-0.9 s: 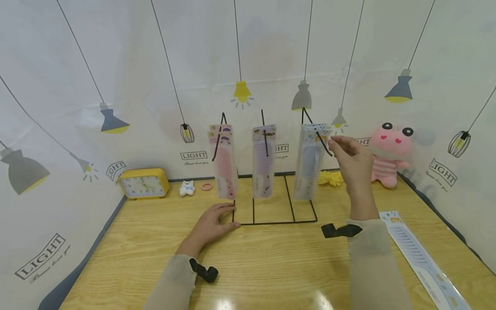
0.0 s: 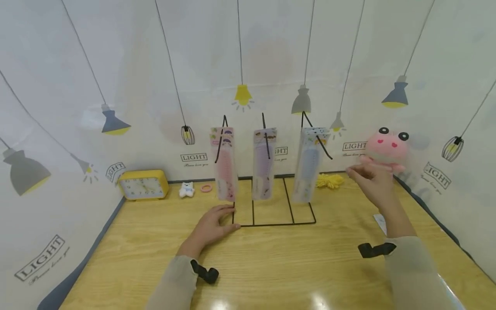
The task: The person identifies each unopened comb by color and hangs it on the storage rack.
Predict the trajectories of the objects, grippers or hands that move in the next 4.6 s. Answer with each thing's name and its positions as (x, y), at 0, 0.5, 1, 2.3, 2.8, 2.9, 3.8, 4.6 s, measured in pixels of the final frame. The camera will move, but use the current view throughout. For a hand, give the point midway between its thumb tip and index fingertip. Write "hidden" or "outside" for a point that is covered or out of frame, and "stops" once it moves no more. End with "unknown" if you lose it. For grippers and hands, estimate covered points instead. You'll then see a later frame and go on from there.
blue comb in clear packaging: (381, 223) (381, 223) (381, 223) (411, 261) (411, 261) (412, 261) (357, 183) (343, 200)
right hand: (344, 169) (379, 206) (384, 210) (383, 212) (384, 212) (383, 212) (370, 146) (335, 159)

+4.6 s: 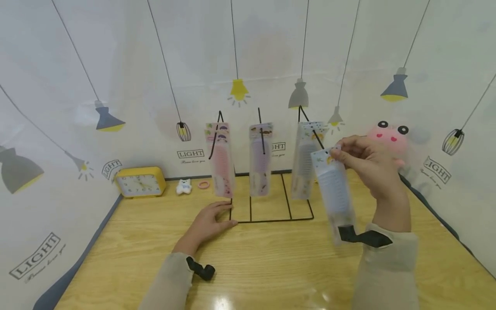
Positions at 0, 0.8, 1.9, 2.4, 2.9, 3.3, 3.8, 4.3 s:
blue comb in clear packaging: (335, 195) (333, 194) (313, 179) (314, 179) (310, 175) (308, 169) stops
right hand: (331, 154) (330, 153) (321, 161) (324, 162) (318, 154) (317, 149) stops

